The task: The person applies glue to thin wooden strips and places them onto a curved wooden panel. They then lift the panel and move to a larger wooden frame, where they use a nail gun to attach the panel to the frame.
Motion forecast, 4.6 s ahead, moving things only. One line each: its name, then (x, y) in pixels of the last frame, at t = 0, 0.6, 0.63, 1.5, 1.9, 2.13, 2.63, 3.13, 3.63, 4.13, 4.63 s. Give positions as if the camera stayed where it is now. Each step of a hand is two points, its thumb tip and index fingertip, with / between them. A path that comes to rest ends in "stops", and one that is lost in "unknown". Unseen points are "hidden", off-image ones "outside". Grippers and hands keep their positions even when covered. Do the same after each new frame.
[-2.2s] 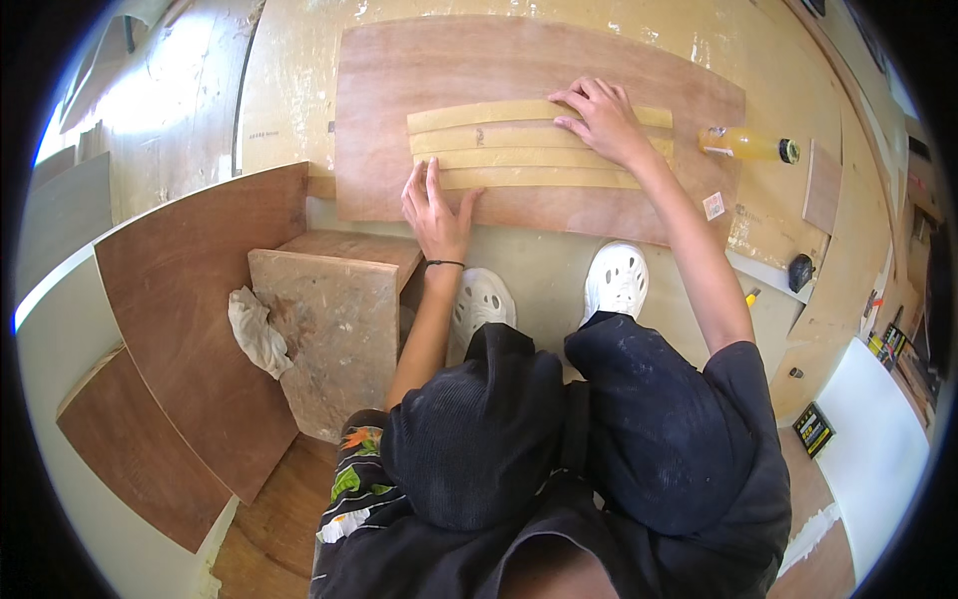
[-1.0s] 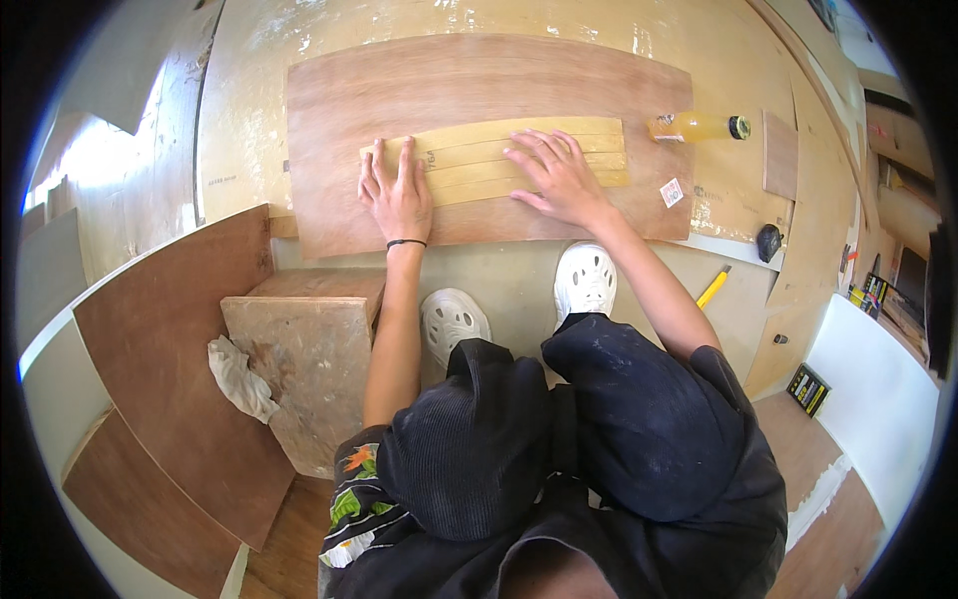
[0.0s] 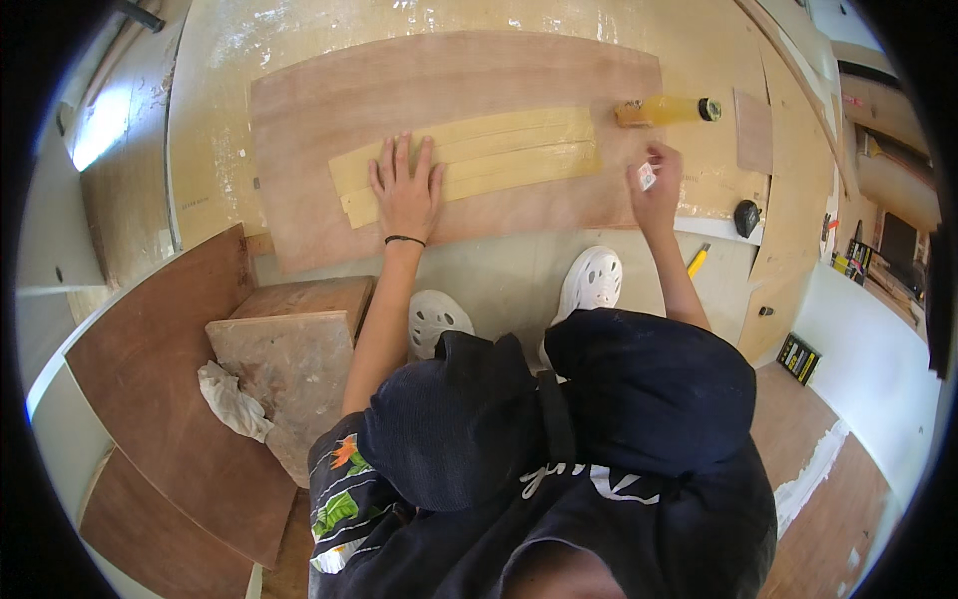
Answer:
plastic bottle of amber glue: (665, 111) (665, 111) (665, 111) (665, 111) (636, 145) (660, 175) (662, 173) (572, 166) (531, 138) (583, 121) (532, 144)
right hand: (626, 162)/(644, 146) (553, 177)/(557, 150) (565, 174)/(571, 149) (682, 125)/(640, 134) (664, 132)/(671, 127) (674, 167)/(712, 175) (674, 165)/(718, 175) (571, 160)/(640, 137) (530, 126)/(599, 86) (597, 100)/(646, 89) (540, 140)/(598, 97)

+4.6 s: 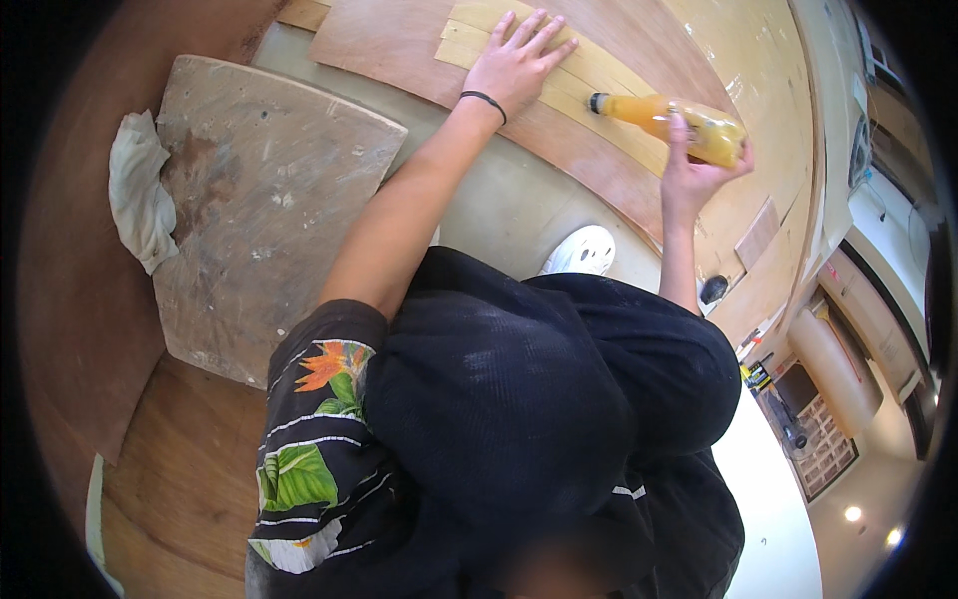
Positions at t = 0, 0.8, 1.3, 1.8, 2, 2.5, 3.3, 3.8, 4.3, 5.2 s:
plastic bottle of amber glue: (674, 123) (692, 156) (695, 149) (702, 169) (698, 171) (718, 178) (694, 144) (697, 163) (711, 182) (690, 162)
thin pale wooden strip: (584, 52) (584, 52) (584, 52) (593, 50) (608, 52) stops
left hand: (540, 63)/(572, 41) (538, 69)/(567, 40) (532, 67)/(564, 39) (530, 63)/(561, 23) (531, 65)/(559, 24) (538, 62)/(561, 22) (548, 67)/(553, 30) (547, 76)/(538, 70) (544, 80)/(537, 72) (552, 105)/(567, 91)
right hand: (670, 123)/(734, 135) (669, 147)/(740, 153) (679, 142)/(746, 153) (687, 161)/(749, 175) (681, 167)/(744, 179) (729, 174)/(769, 203) (681, 138)/(749, 154) (706, 157)/(753, 183) (724, 178)/(760, 209) (673, 152)/(742, 166)

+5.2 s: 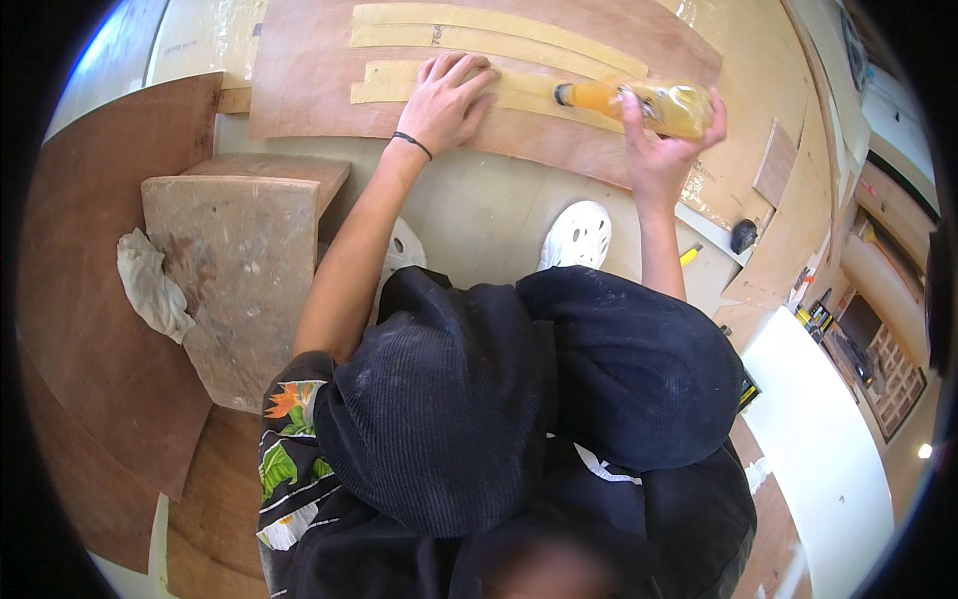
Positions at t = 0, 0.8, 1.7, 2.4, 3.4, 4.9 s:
plastic bottle of amber glue: (638, 105) (664, 126) (646, 103) (678, 112) (691, 113) (545, 58)
thin pale wooden strip: (501, 81) (504, 81) (504, 77) (519, 79) (510, 83) (468, 68)
left hand: (487, 96)/(497, 77) (486, 91)/(491, 85) (485, 92)/(491, 84) (487, 93)/(503, 80) (475, 78)/(475, 57) (414, 88)/(421, 74)
right hand: (617, 100)/(704, 89) (629, 120)/(712, 94) (629, 103)/(713, 84) (713, 111)/(712, 112) (720, 111)/(732, 102) (526, 56)/(555, 37)

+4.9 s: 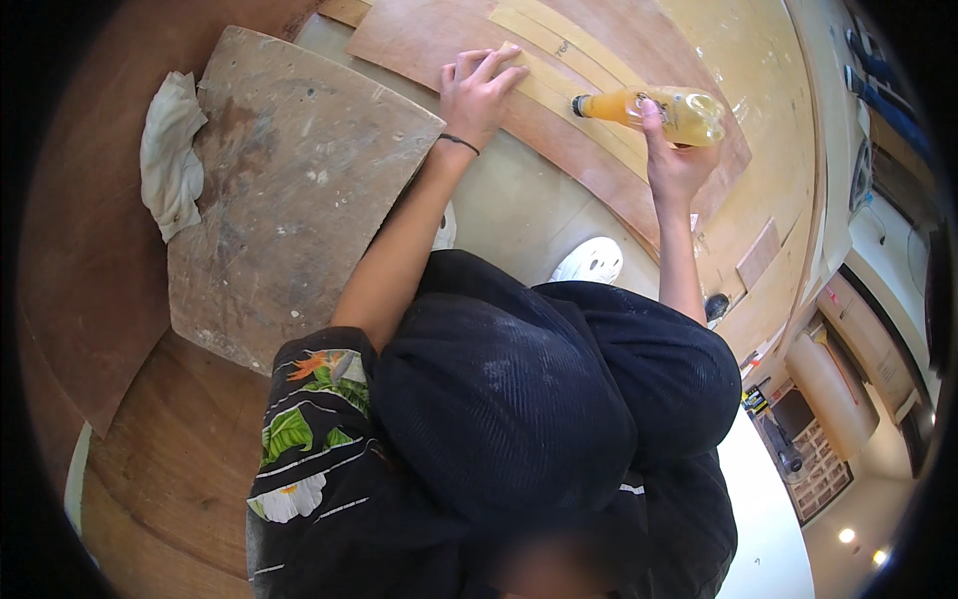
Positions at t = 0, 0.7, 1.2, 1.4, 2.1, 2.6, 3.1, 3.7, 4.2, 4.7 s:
plastic bottle of amber glue: (653, 112) (685, 127) (735, 175) (667, 132) (704, 148) (720, 203) (712, 189) (701, 206) (694, 209) (712, 230)
thin pale wooden strip: (567, 87) (589, 97) (591, 95) (590, 95) (595, 99) (603, 106) (600, 107) (587, 112) (582, 107) (595, 104)
left hand: (512, 82)/(524, 73) (505, 90)/(534, 75) (503, 89)/(531, 75) (503, 88)/(531, 75) (500, 90)/(530, 77) (507, 67)/(528, 52) (585, 76)/(583, 68) (588, 71)/(578, 65) (456, 35)/(460, 15) (472, 58)/(470, 21)
right hand: (641, 105)/(665, 99) (709, 121)/(716, 120) (760, 173)/(766, 169) (634, 128)/(679, 111) (676, 136)/(715, 133) (742, 188)/(723, 180) (708, 170)/(696, 157) (686, 190)/(685, 174) (697, 194)/(683, 182) (722, 232)/(709, 214)

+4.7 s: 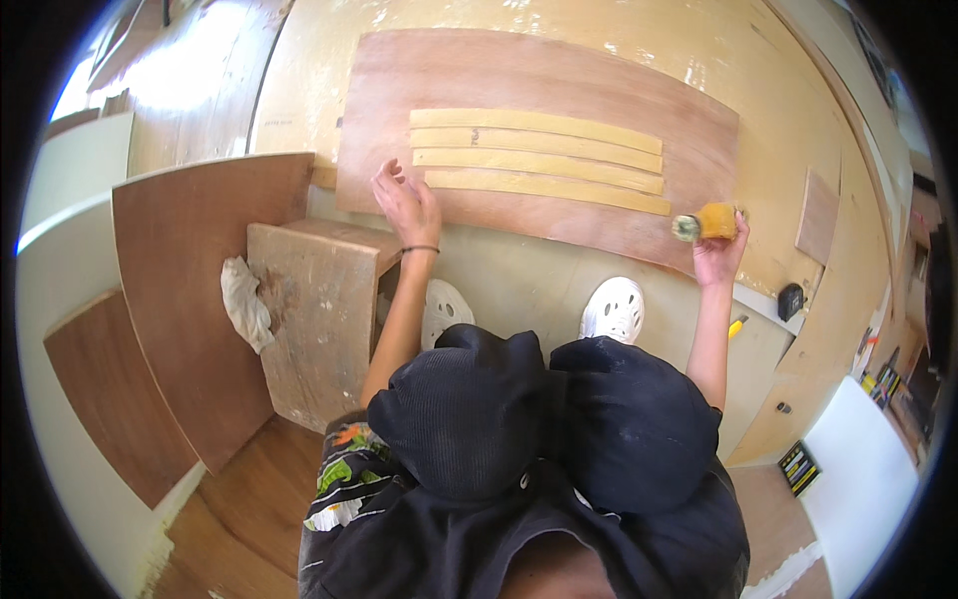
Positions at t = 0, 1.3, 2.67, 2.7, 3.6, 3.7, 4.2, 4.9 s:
plastic bottle of amber glue: (711, 223) (713, 349) (719, 355) stops
thin pale wooden strip: (545, 186) (545, 186) (553, 193) (553, 191) (346, 278) (340, 295) (319, 319) (295, 333)
left hand: (418, 180)/(400, 154) (430, 186)/(399, 156) (446, 196)/(423, 186) (447, 198)/(423, 187) (287, 402)/(283, 387) (301, 421)/(298, 410) (316, 431)/(315, 423) (439, 159)/(396, 142)
right hand: (740, 217)/(722, 203) (690, 327)/(708, 332) (685, 217)/(693, 209) (685, 217)/(693, 209) (703, 185)/(714, 185) (700, 175)/(714, 174) (688, 175)/(706, 174) (677, 183)/(680, 176)

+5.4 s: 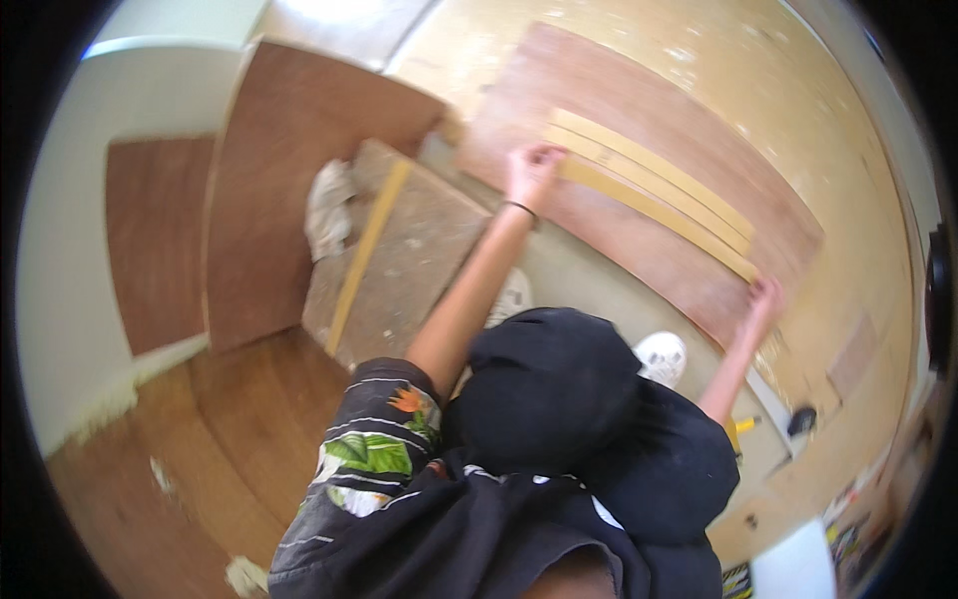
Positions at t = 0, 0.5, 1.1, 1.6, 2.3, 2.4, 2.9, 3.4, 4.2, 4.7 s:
thin pale wooden strip: (662, 166) (662, 166) (662, 166) (662, 166) (662, 166) (662, 166) (662, 166) (660, 164) (664, 186) (465, 214)
thin wooden strip with printed number: (653, 183) (653, 183) (653, 183) (653, 183) (653, 183) (653, 183) (653, 183) (650, 181) (662, 201) (483, 223)
thin pale wooden strip: (656, 210) (674, 234) (559, 200) (416, 249) (420, 267) (421, 264) (382, 264) stops
left hand: (558, 155)/(564, 156) (578, 184)/(592, 177) (419, 214)/(426, 195) (334, 355)/(335, 347) (326, 376)/(333, 368) (327, 373)/(333, 366) (373, 300)/(363, 279) (558, 139)/(538, 113) (570, 168)/(569, 139) (435, 249)/(426, 228)
right hand: (767, 281)/(769, 278) (776, 283)/(774, 277) (781, 269)/(779, 264) (720, 202)/(719, 197) (688, 186)/(695, 180) (689, 188)/(695, 182) (749, 235)/(752, 230) (629, 154)/(640, 138) (595, 181)/(609, 157) (497, 228)/(495, 198)

